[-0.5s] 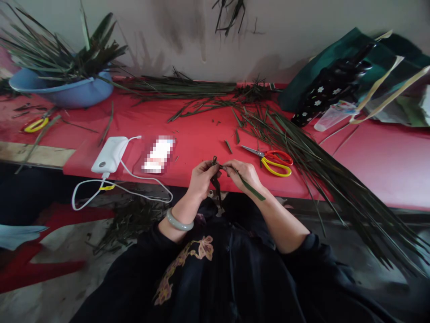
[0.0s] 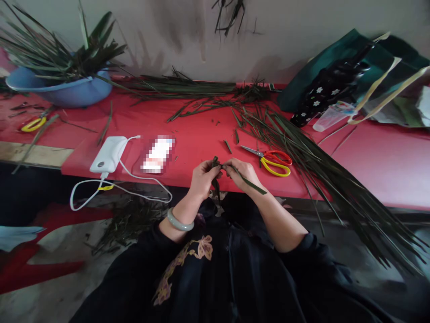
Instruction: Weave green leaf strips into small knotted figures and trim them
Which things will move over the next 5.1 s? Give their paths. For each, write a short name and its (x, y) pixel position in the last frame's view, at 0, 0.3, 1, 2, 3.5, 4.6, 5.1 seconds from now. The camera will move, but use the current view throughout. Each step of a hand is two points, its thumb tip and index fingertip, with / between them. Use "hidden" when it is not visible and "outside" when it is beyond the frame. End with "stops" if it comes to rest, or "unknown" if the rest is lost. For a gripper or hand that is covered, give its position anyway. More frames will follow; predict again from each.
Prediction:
woven green leaf figure: (216, 170) (216, 168) (219, 167) (208, 159) (221, 163) stops
left hand: (222, 166)/(219, 165) (220, 163)/(218, 160) (220, 165)/(219, 161) (210, 163)/(206, 155) (220, 162)/(223, 163) (224, 161)/(223, 165) (223, 160)/(223, 164)
right hand: (224, 167)/(222, 169) (226, 163)/(223, 165) (228, 163)/(224, 163) (238, 158)/(242, 150) (229, 171)/(224, 171) (228, 176)/(227, 175) (228, 176)/(226, 173)

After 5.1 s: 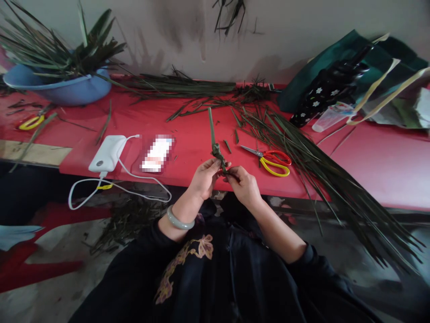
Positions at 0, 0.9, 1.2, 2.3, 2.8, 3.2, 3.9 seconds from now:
woven green leaf figure: (220, 159) (227, 155) (231, 157) (231, 159) (230, 159) stops
left hand: (222, 160)/(223, 164) (228, 160)/(230, 161) (234, 166)/(234, 165) (235, 170)/(235, 166) (233, 169)/(232, 167) (231, 168)/(230, 167) (229, 162)/(229, 163)
right hand: (228, 176)/(226, 173) (231, 171)/(229, 171) (234, 169)/(231, 173) (235, 171)/(234, 173) (235, 171)/(234, 173) (238, 176)/(227, 168) (233, 175)/(231, 171)

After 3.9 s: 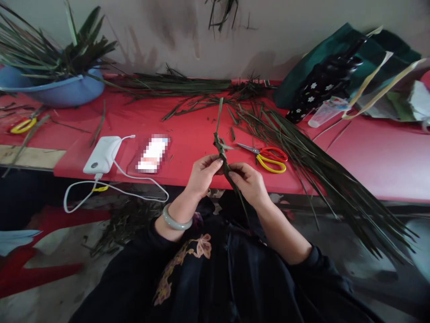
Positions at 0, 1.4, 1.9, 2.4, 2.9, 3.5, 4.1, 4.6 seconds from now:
woven green leaf figure: (222, 155) (225, 158) (230, 158) (233, 158) (233, 155) (222, 157) (225, 159) (208, 154)
left hand: (224, 160)/(224, 161) (233, 169)/(229, 170) (228, 169)/(227, 167) (232, 171)/(230, 172) (226, 165)/(223, 170) (226, 162)/(223, 165) (230, 167)/(230, 170) (215, 157)/(214, 158)
right hand: (229, 173)/(226, 169) (231, 169)/(233, 173) (235, 165)/(237, 171) (234, 164)/(236, 169) (237, 161)/(239, 168) (234, 170)/(234, 170) (232, 176)/(229, 176) (250, 175)/(245, 173)

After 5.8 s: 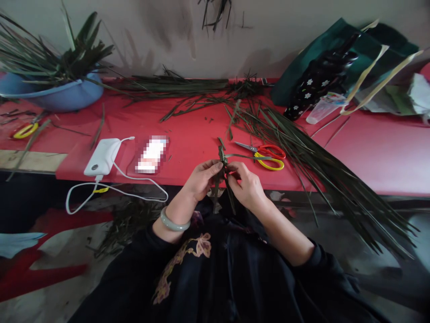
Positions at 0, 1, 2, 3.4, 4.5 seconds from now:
left hand: (222, 164)/(222, 167) (223, 163)/(220, 164) (223, 163)/(220, 161) (226, 168)/(223, 165) (230, 174)/(227, 170)

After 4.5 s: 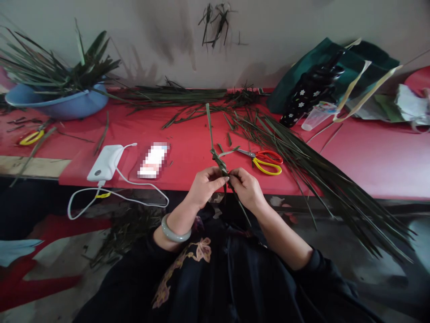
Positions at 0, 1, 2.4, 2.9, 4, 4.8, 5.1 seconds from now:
woven green leaf figure: (221, 165) (217, 164) (213, 166) stops
left hand: (229, 178)/(226, 175) (220, 171)/(221, 171) (220, 176)/(217, 172) (219, 172)/(216, 170) (222, 175)/(221, 173) (220, 172)/(220, 174) (217, 170)/(219, 171)
right hand: (229, 177)/(228, 178) (229, 177)/(223, 172) (220, 187)/(222, 178) (217, 183)/(219, 176) (226, 182)/(221, 181) (223, 182)/(220, 185) (223, 182)/(220, 186)

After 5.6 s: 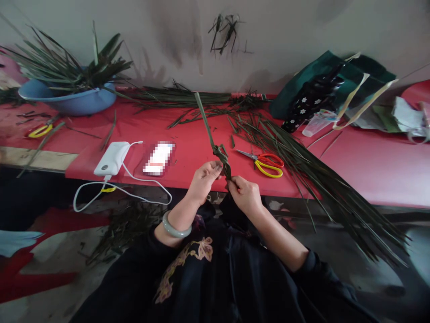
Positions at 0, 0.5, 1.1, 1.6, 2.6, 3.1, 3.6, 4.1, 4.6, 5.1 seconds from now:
woven green leaf figure: (224, 162) (220, 169) (227, 175) (226, 175) (227, 174) (226, 174) (223, 176) stops
left hand: (220, 166)/(220, 167) (226, 172)/(221, 163) (233, 178)/(233, 175) (232, 179)/(227, 174) (232, 177)/(227, 178) (234, 178)/(228, 176) (232, 176)/(228, 180) (229, 174)/(225, 175) (233, 179)/(229, 178) (232, 179)/(227, 180)
right hand: (228, 182)/(225, 185) (229, 175)/(226, 166) (238, 166)/(236, 171) (236, 169)/(234, 172) (233, 172)/(235, 172) (232, 170)/(234, 170) (231, 168)/(234, 168) (233, 171)/(233, 170) (232, 174)/(231, 176) (229, 171)/(229, 177)

